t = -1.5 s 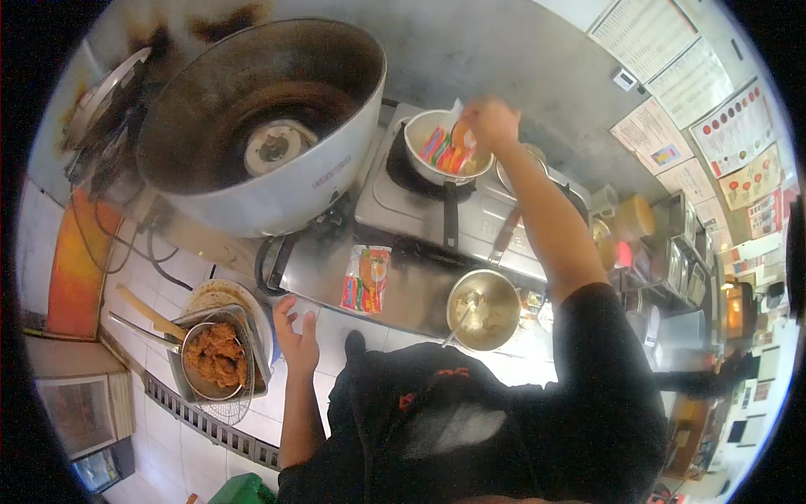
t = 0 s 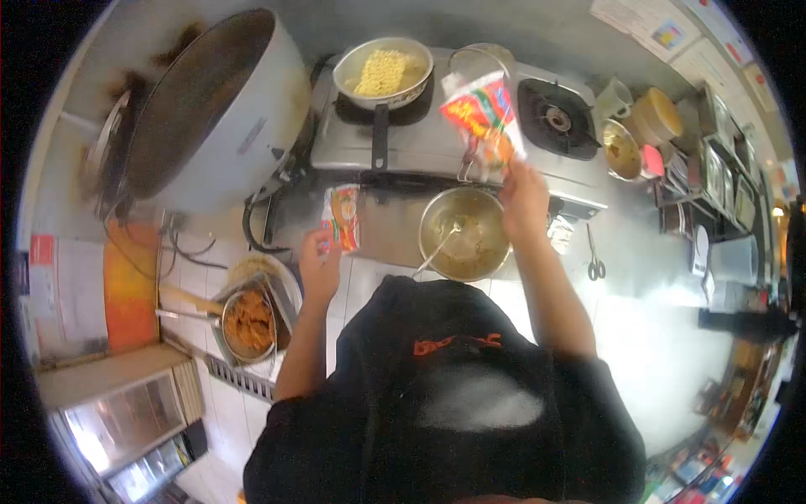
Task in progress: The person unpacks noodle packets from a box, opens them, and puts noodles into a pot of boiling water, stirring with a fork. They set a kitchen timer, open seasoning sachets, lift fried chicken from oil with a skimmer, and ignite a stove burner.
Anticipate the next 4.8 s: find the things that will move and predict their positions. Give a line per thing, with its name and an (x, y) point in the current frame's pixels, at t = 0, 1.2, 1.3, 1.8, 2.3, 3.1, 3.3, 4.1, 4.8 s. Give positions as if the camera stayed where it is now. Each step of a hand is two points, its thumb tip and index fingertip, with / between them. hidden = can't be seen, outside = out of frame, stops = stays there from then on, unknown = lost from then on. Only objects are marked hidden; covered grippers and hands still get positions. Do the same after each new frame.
brown and red cardboard box: hidden (362, 503) (362, 503) (362, 503) (361, 494) (307, 480) (304, 473) (309, 485) (341, 492)
left hand: (338, 242)/(330, 233) (331, 491)/(331, 495) outside (370, 503)/outside (373, 491)/(374, 491) (322, 477)/(327, 475) (313, 477)/(319, 479) (320, 455)/(319, 452) outside
right hand: (517, 160)/(510, 169) (376, 271)/(380, 257) (336, 293)/(339, 283) (267, 415)/(259, 409) (333, 476)/(329, 473) (289, 465)/(296, 458) (276, 461)/(283, 454) (303, 476)/(309, 472) (354, 492)/(357, 486)

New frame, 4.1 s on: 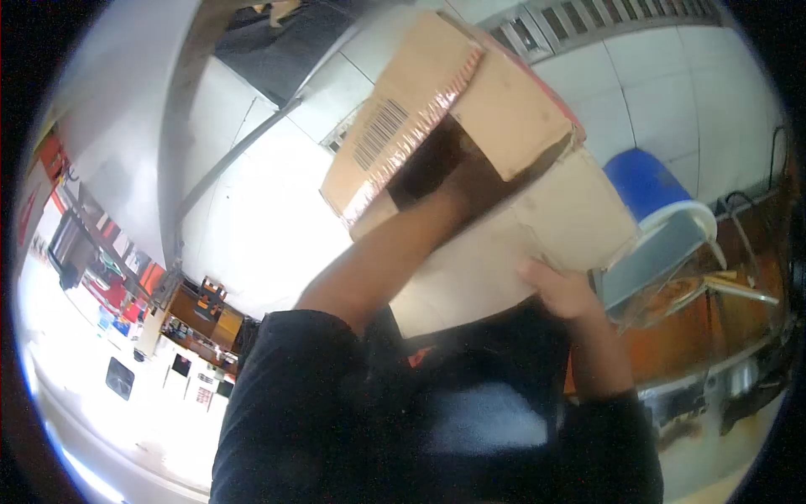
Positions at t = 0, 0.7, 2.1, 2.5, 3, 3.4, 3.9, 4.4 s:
red and white instant noodle packet: hidden (263, 207) (276, 215) (339, 403) outside (483, 489) (510, 483) (505, 480)
brown and red cardboard box: (472, 176) (341, 91) (284, 66) (284, 66) (284, 66) hidden hidden hidden
left hand: (498, 171)/(503, 148) (268, 213)/(255, 221) (268, 229)/(263, 228) (319, 378)/(285, 402) outside (479, 480)/(489, 487) (511, 480)/(512, 482) (511, 480)/(509, 479)
right hand: (520, 270)/(509, 247) (330, 123)/(342, 117) (294, 110)/(326, 84) outside/(387, 381) outside (474, 491)/(476, 490) (502, 485)/(503, 484) (502, 482)/(502, 480)

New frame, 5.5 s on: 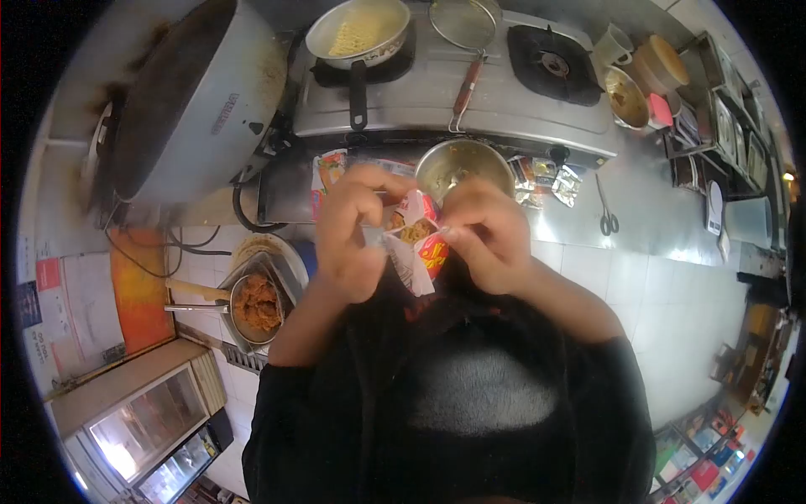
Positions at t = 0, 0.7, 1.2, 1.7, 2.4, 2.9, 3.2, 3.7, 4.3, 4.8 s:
red and white instant noodle packet: (414, 239) (406, 252) (422, 251) (410, 248) (387, 257) (380, 267) (393, 233) (400, 221) (478, 212) (438, 211)
yellow instant noodle block: (413, 229) (403, 234) (407, 239) (413, 245) (391, 253) (382, 236) (378, 228) (386, 217) (454, 204) (434, 198)
left hand: (386, 240)/(380, 222) (373, 227)/(384, 215) (405, 261)/(403, 251) (362, 256)/(370, 258) (354, 244)/(358, 200) (351, 274)/(366, 220) (389, 229)/(366, 182) (417, 207)/(337, 155) (469, 302)/(393, 170) (441, 217)/(411, 167)
right hand: (446, 234)/(443, 227) (433, 251)/(430, 244) (426, 260)/(422, 242) (456, 289)/(459, 274) (430, 270)/(418, 236) (403, 253)/(397, 236) (426, 218)/(428, 210) (587, 188)/(591, 188) (476, 240)/(482, 185) (449, 210)/(449, 165)

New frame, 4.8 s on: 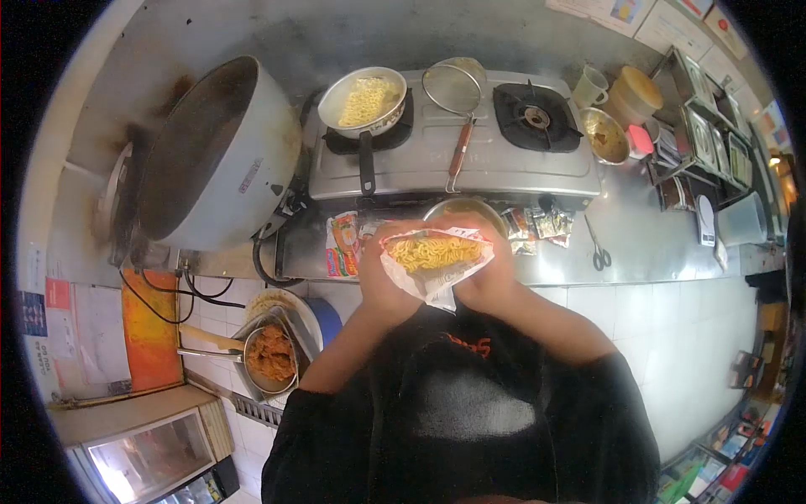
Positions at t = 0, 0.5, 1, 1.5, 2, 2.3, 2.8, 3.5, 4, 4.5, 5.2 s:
red and white instant noodle packet: (436, 261) (413, 254) (402, 65) (362, 96) (360, 86) (358, 77) (358, 72) (373, 92) (369, 91) (375, 84) (387, 74)
yellow instant noodle block: (435, 252) (421, 253) hidden hidden hidden hidden hidden (346, 113) stops
left hand: (440, 266)/(413, 226) (411, 261)/(385, 225) (314, 268)/(278, 236) (288, 297)/(268, 285) (276, 296)/(261, 286) (279, 294)/(266, 286) (282, 297)/(270, 289) (286, 303)/(274, 293) (286, 306)/(274, 299) (289, 300)/(277, 292) (309, 289)/(299, 279)
right hand: (444, 259)/(441, 222) (417, 265)/(417, 212) (416, 67)/(434, 43) (341, 83)/(340, 70) (349, 60)/(351, 59) (352, 54)/(351, 53) (342, 35)/(342, 33) (379, 76)/(373, 72) (367, 76)/(365, 70) (378, 75)/(374, 66) (392, 69)/(395, 52)

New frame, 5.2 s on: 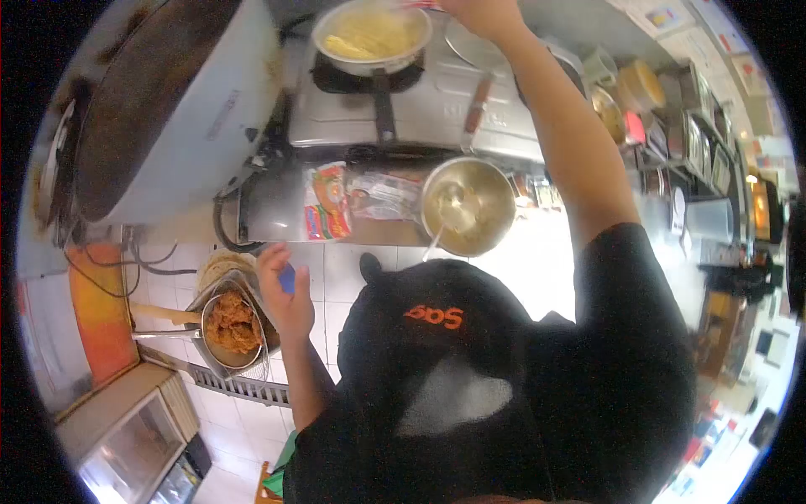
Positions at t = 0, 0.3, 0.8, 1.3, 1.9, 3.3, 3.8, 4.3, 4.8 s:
red and white instant noodle packet: (418, 6) (551, 68) (620, 201) (606, 203) stops
metal fork: (441, 229) (441, 229) (454, 225) (462, 246) hidden (407, 16) (396, 30) (395, 16) hidden
left hand: (303, 267)/(289, 253) (395, 255)/(387, 256) (447, 259)/(430, 269) (454, 292)/(448, 305) (387, 229)/(385, 224) (274, 204)/(268, 204) stops
right hand: (441, 2)/outside (561, 87)/(578, 81) (620, 214)/(631, 222) (607, 221)/(611, 217) (546, 106)/(538, 105) (429, 4)/(434, 5) (429, 18)/(435, 20) (418, 2)/(426, 5) (406, 31)/(401, 16)

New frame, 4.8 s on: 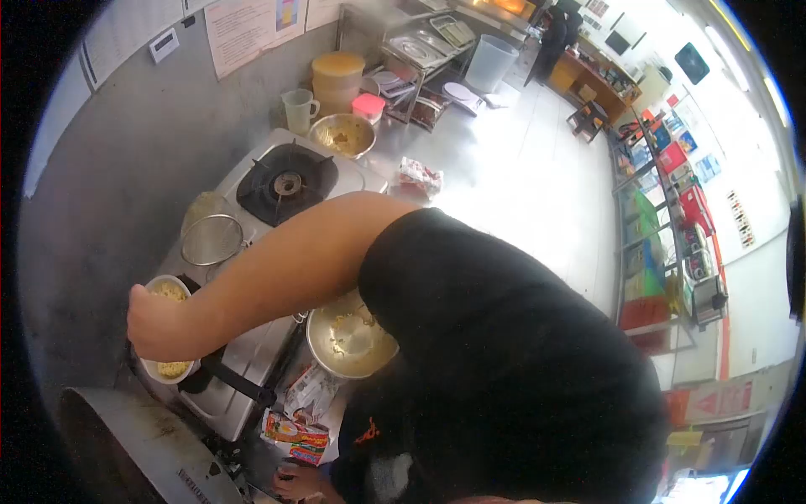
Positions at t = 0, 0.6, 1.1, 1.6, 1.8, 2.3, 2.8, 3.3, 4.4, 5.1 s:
metal fork: hidden hidden (160, 334) (141, 309) (148, 318) (170, 343) (142, 340) (160, 352) (157, 310) (154, 321)
right hand: (178, 339)/(163, 333) (168, 329)/(166, 322) (163, 312)/(168, 306) (146, 295)/(151, 287) (166, 282)/(168, 275) (194, 320)/(192, 317) (155, 314)/(155, 309) (167, 326)/(167, 321) (171, 291)/(172, 287) (168, 305)/(168, 301)

